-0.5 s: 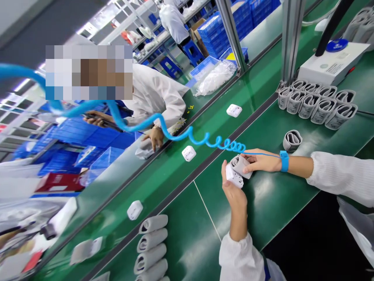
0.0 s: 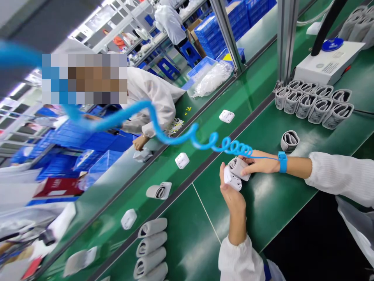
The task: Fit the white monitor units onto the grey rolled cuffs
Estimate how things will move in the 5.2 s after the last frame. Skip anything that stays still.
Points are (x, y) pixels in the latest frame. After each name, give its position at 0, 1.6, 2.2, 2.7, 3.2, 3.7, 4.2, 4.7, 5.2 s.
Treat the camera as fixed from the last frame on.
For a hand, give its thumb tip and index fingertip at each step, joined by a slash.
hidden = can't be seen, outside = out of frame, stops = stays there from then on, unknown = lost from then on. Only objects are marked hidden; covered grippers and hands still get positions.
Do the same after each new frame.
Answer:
white monitor unit: (232, 179) (231, 164) (233, 171) (232, 173) (238, 170) (229, 164) (202, 125) (200, 102) hidden
grey rolled cuff: (240, 168) (238, 168) (237, 178) (236, 181) (242, 179) (234, 172) (196, 137) (191, 112) (165, 130)
right hand: (240, 176)/(237, 168) (244, 173)/(229, 169) (239, 167)/(230, 162) (240, 171)/(236, 169) (247, 174)/(242, 169) (239, 165)/(237, 161) (203, 126)/(197, 124) (203, 115)/(200, 112) (285, 143)/(269, 126)

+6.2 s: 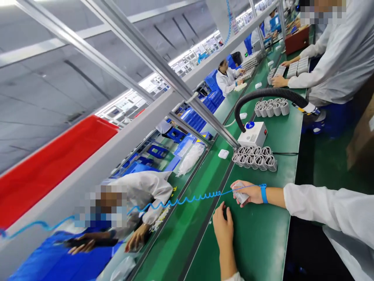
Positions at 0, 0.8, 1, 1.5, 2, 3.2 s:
grey rolled cuff: (241, 195) (236, 189) (235, 188) (236, 183) (219, 189) (219, 184)
white monitor unit: (223, 154) (218, 159) (215, 161) (210, 194) (205, 202) (205, 196)
left hand: (227, 208)/(224, 202) (222, 162)/(215, 159) (221, 164)/(213, 160) (199, 194)/(208, 183) (204, 194)/(212, 183) (216, 188)/(216, 183)

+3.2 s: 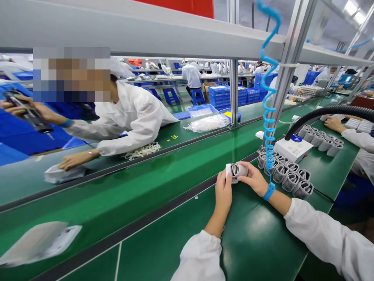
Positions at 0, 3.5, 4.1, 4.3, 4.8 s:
grey rolled cuff: (237, 172) hidden (198, 132) (202, 130) (200, 141)
white monitor unit: (228, 173) (263, 181) (209, 130) (207, 132) (202, 136)
white monitor unit: (261, 135) (261, 135) (261, 135) (261, 135) (212, 158)
right hand: (236, 179)/(236, 164) (241, 176)/(242, 173) (217, 135)/(216, 131) (219, 134)/(216, 130) (207, 157)/(211, 148)

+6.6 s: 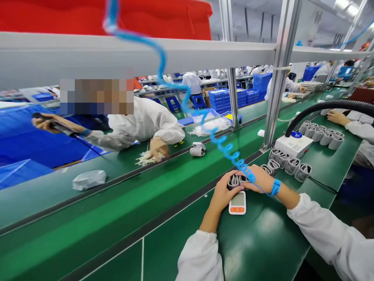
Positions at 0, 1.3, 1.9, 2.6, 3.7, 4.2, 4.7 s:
white monitor unit: (238, 203) (238, 203) (238, 203) (238, 203) (215, 202) (218, 201) (218, 200)
grey rolled cuff: (235, 182) (244, 183) (227, 176) (229, 196) (227, 200) (228, 198) (228, 196)
grey rolled cuff: (245, 180) (255, 181) (242, 184) (245, 173) stops
left hand: (242, 187)/(238, 172) (251, 189)/(249, 178) (230, 181)/(229, 167) (229, 201)/(219, 186) (207, 200)/(220, 190) (216, 204)/(220, 189) (224, 206)/(219, 188)
right hand: (240, 185)/(235, 175) (252, 186)/(248, 180) (243, 187)/(236, 175) (230, 195)/(222, 189) (232, 202)/(225, 190) (229, 204)/(226, 189) (227, 204)/(225, 189)

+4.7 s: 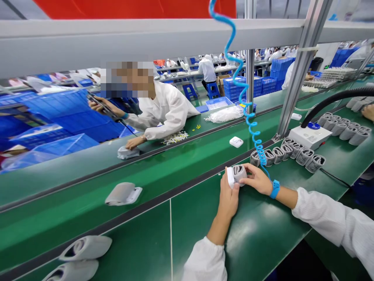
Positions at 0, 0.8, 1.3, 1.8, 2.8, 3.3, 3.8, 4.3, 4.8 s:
white monitor unit: (231, 176) (233, 175) (236, 177) (242, 179) (204, 168) (206, 150) (207, 136) hidden hidden
grey rolled cuff: (240, 173) (240, 179) (241, 183) (247, 186) (209, 168) (207, 139) (207, 141) (207, 141) hidden
grey rolled cuff: (256, 158) (256, 158) (256, 158) (256, 158) (256, 158) (256, 158) (256, 158) (256, 161) (233, 172)
white monitor unit: (236, 142) (236, 142) (236, 142) (236, 142) (236, 142) (236, 142) (160, 172) (187, 189) (195, 186)
left hand: (236, 181)/(231, 168) (238, 180)/(238, 175) (238, 185)/(238, 177) (240, 188)/(241, 179) (211, 175)/(206, 167) (212, 174)/(209, 168) (207, 151)/(208, 150) (202, 172)/(207, 163) (200, 172)/(212, 164)
right hand: (238, 182)/(237, 170) (242, 186)/(232, 177) (242, 174)/(234, 172) (243, 188)/(234, 178) (216, 158)/(216, 160) (206, 141)/(206, 134) (187, 171)/(185, 160) (252, 164)/(246, 152) (229, 176)/(231, 164)

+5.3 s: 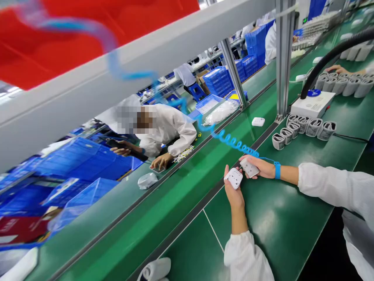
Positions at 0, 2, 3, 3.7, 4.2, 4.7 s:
grey rolled cuff: (250, 166) (244, 171) (243, 176) (245, 183) (234, 172) hidden
white monitor unit: (234, 178) (232, 183) (232, 175) (232, 181) (224, 173) hidden
left hand: (223, 178)/(226, 166) (234, 178)/(227, 169) (242, 177)/(238, 172) (246, 184)/(242, 175) (232, 177)/(227, 172) (233, 176)/(231, 169)
right hand: (244, 160)/(240, 161) (242, 176)/(238, 165) (246, 172)/(235, 163) (248, 179)/(238, 175) (235, 164)/(236, 163) unknown

